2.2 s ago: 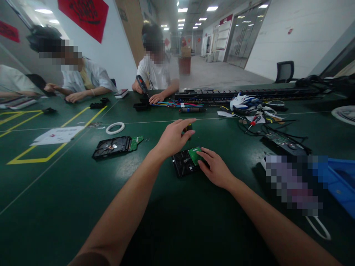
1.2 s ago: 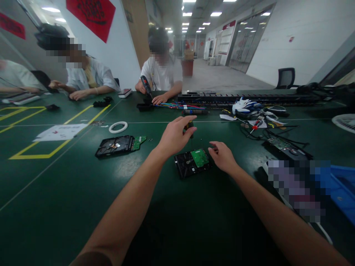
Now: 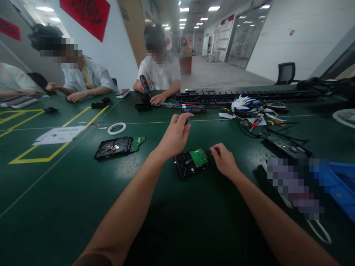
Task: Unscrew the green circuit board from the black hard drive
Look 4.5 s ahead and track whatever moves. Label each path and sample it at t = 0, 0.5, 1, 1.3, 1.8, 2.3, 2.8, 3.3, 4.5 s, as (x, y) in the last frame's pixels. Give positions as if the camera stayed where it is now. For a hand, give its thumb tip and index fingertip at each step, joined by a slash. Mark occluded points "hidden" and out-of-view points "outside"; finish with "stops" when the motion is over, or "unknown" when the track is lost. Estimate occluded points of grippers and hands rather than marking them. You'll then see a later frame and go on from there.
black hard drive with green circuit board: (191, 163) (192, 164) (193, 169) stops
black and yellow screwdriver: (186, 123) (186, 129) (192, 139) (194, 148) hidden hidden hidden hidden hidden
left hand: (188, 126)/(193, 116) (186, 132)/(193, 127) (195, 142)/(197, 141) (197, 152)/(199, 149) (202, 161)/(199, 154) (204, 165)/(199, 156) (201, 166)/(198, 156) (201, 163)/(199, 153) (196, 155)/(197, 150)
right hand: (212, 148)/(211, 149) (204, 145)/(204, 146) (210, 154)/(209, 155) (209, 154)/(208, 154) (206, 157)/(205, 156) (206, 159)/(205, 157) (205, 158)/(205, 157) (206, 156)/(206, 156) (203, 153)/(203, 154)

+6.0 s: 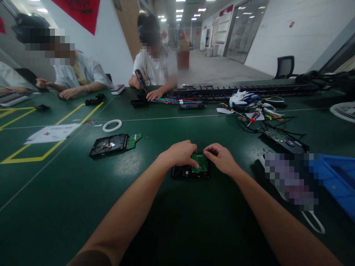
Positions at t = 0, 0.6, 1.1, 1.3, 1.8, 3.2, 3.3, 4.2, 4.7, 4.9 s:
black and yellow screwdriver: hidden hidden hidden hidden hidden hidden hidden (195, 135) (212, 138) (221, 136)
left hand: (198, 166)/(196, 153) (196, 167)/(195, 153) (196, 167)/(195, 153) (197, 167)/(195, 153) (196, 167)/(195, 153) (196, 168)/(195, 153) (196, 167)/(195, 153) (199, 137)/(202, 130) (218, 144)/(223, 125) (207, 145)/(203, 126)
right hand: (205, 152)/(204, 151) (204, 153)/(203, 154) (203, 153)/(203, 153) (203, 153)/(203, 153) (204, 150)/(204, 151) (204, 152)/(203, 153) (204, 152)/(203, 153) (208, 146)/(207, 145) (209, 148)/(210, 141) (216, 142)/(219, 136)

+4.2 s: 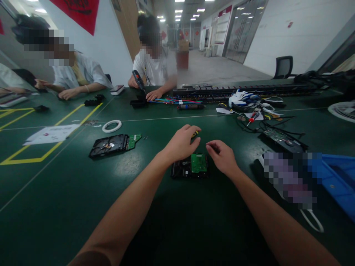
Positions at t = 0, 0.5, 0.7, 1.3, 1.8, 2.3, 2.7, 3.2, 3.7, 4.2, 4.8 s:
black and yellow screwdriver: (195, 135) (211, 138) (220, 136) (228, 137) (227, 138) (224, 139) (222, 139) (221, 140) (221, 139) (222, 140) (215, 141)
left hand: (199, 138)/(202, 130) (217, 144)/(222, 125) (207, 145)/(202, 126) (214, 183)/(199, 149) (202, 194)/(203, 158) (200, 188)/(203, 162) stops
right hand: (208, 146)/(207, 145) (209, 148)/(210, 141) (215, 142)/(219, 136) (221, 140)/(233, 129) (220, 142)/(233, 127) (218, 144)/(230, 127) (219, 146)/(226, 128) (218, 147)/(224, 129) (218, 145)/(226, 128) (217, 148)/(230, 130) (213, 149)/(222, 132)

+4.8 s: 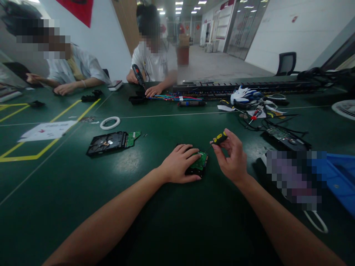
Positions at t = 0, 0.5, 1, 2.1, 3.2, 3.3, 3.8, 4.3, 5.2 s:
right hand: (215, 148)/(226, 130) (214, 147)/(224, 130) (214, 148)/(224, 130) (215, 144)/(226, 127) (216, 141)/(227, 124) stops

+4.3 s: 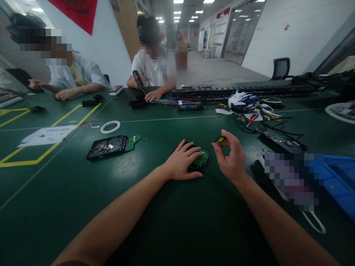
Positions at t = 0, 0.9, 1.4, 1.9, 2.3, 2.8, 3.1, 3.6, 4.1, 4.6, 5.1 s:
right hand: (215, 145)/(222, 130) (213, 143)/(226, 131) (212, 142)/(217, 128) (214, 142)/(217, 128) (214, 141)/(215, 126) (215, 141)/(217, 127) (213, 142)/(217, 129) (216, 141)/(219, 126) (215, 141)/(219, 128) (220, 134)/(219, 126) (215, 131)/(213, 129)

